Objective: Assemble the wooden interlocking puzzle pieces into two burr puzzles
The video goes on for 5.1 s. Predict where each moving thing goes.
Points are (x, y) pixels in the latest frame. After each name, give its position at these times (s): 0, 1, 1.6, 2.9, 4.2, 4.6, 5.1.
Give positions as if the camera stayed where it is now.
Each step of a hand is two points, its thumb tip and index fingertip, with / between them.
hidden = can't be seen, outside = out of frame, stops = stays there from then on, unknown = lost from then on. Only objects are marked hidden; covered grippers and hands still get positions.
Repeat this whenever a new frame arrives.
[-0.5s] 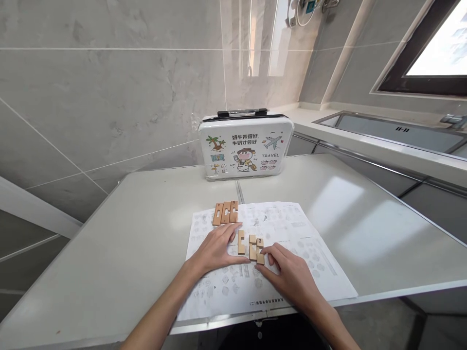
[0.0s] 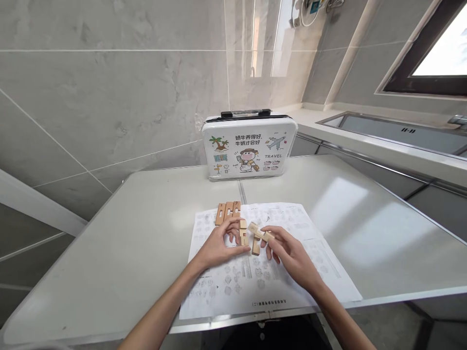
light wooden notched block: (243, 231) (246, 234) (245, 230) (236, 221) (245, 235) (246, 234) (251, 227)
light wooden notched block: (259, 232) (244, 230) (243, 225) (234, 215) (240, 231) (240, 231) (246, 223)
light wooden notched block: (256, 246) (256, 246) (256, 246) (253, 237) (251, 234) (250, 230) (252, 224)
left hand: (251, 249)/(244, 221) (253, 253)/(247, 223) (251, 247)/(244, 219) (245, 233)/(233, 211) (253, 247)/(249, 223) (253, 249)/(246, 219) (250, 242)/(243, 215)
right hand: (269, 238)/(261, 233) (253, 226)/(256, 232) (255, 219)/(255, 226) (251, 240)/(256, 240) (254, 238)/(248, 234) (253, 231)/(251, 232) (259, 221)/(264, 236)

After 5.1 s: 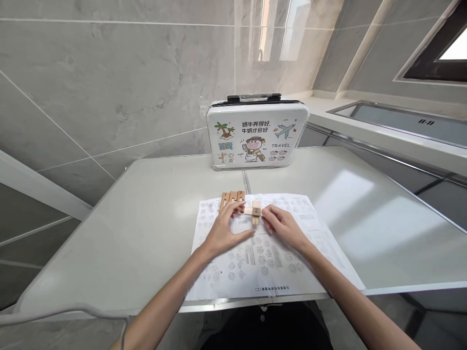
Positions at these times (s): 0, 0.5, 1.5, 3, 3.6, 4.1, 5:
light wooden notched block: (255, 215) (287, 195) (298, 196) stops
light wooden notched block: (250, 211) (287, 195) (298, 196) stops
light wooden notched block: (257, 212) (287, 195) (298, 196) stops
flat brown slotted wooden piece: (224, 200) (224, 200) (227, 201) (239, 211) (238, 206) (237, 207) (228, 194)
flat brown notched wooden piece: (233, 197) (233, 197) (235, 201) (247, 212) stops
flat brown notched wooden piece: (241, 197) (241, 197) (243, 202) (255, 216) (255, 220) (253, 226) (236, 198)
left hand: (253, 230)/(247, 203) (242, 221)/(243, 203) (244, 223)/(246, 208) (238, 220)/(241, 206) (233, 213)/(237, 205) (234, 212)/(237, 208) (227, 202)/(229, 200)
right hand: (263, 209)/(268, 225) (293, 194)/(292, 206) (303, 196)/(303, 206) (264, 214)/(264, 204) (254, 228)/(256, 211) (254, 231)/(259, 224) (245, 199)/(240, 207)

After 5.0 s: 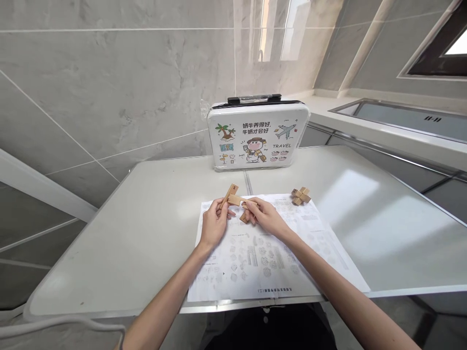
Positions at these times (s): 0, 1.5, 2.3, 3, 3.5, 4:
flat brown slotted wooden piece: (229, 195) (241, 201) (242, 206) (237, 206) (227, 204) (228, 204)
flat brown notched wooden piece: (246, 217) (246, 217) (246, 217) (246, 217) (249, 212) (255, 203)
flat brown notched wooden piece: (236, 200) (235, 200) (245, 207) (245, 210) (233, 210) (235, 213)
left hand: (228, 203)/(230, 201) (237, 212)/(240, 199) (231, 203)/(234, 195) (232, 202)/(234, 207) (224, 197)/(225, 205) (226, 197)/(227, 208)
right hand: (246, 201)/(242, 208) (241, 207)/(239, 215) (247, 206)/(256, 216) (248, 203)/(247, 222) (241, 218)/(249, 198) (248, 207)/(257, 192)

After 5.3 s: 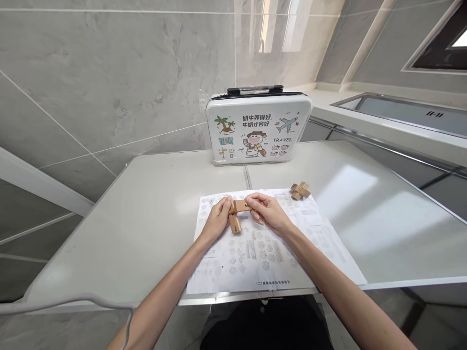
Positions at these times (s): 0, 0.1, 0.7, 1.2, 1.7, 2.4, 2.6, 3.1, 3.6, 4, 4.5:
flat brown slotted wooden piece: (233, 208) (234, 208) (233, 210) (231, 211) (233, 213) (232, 216) (236, 214) (256, 184) (265, 183) (273, 184) (285, 185)
flat brown notched wooden piece: (243, 205) (243, 205) (241, 208) (233, 209) (229, 214) (228, 220) (229, 220) (257, 184) (267, 183) (274, 184) (287, 185)
flat brown notched wooden piece: (235, 223) (235, 223) (236, 225) (234, 223) (235, 222) (231, 229) (232, 226) (255, 187) (264, 185) (272, 185) (284, 185)
left hand: (234, 197)/(234, 210) (234, 197)/(234, 211) (235, 198)/(233, 213) (232, 196)/(232, 213) (232, 197)/(238, 204) (234, 201)/(245, 208) (235, 200)/(246, 207) (228, 194)/(233, 197) stops
right hand: (247, 200)/(245, 203) (247, 200)/(245, 204) (245, 202)/(245, 207) (242, 206)/(240, 208) (241, 210)/(242, 211) (239, 226)/(242, 231) (241, 224)/(243, 234) (257, 191)/(259, 195) (263, 187)/(266, 190) (269, 185)/(272, 188) (278, 181)/(279, 188)

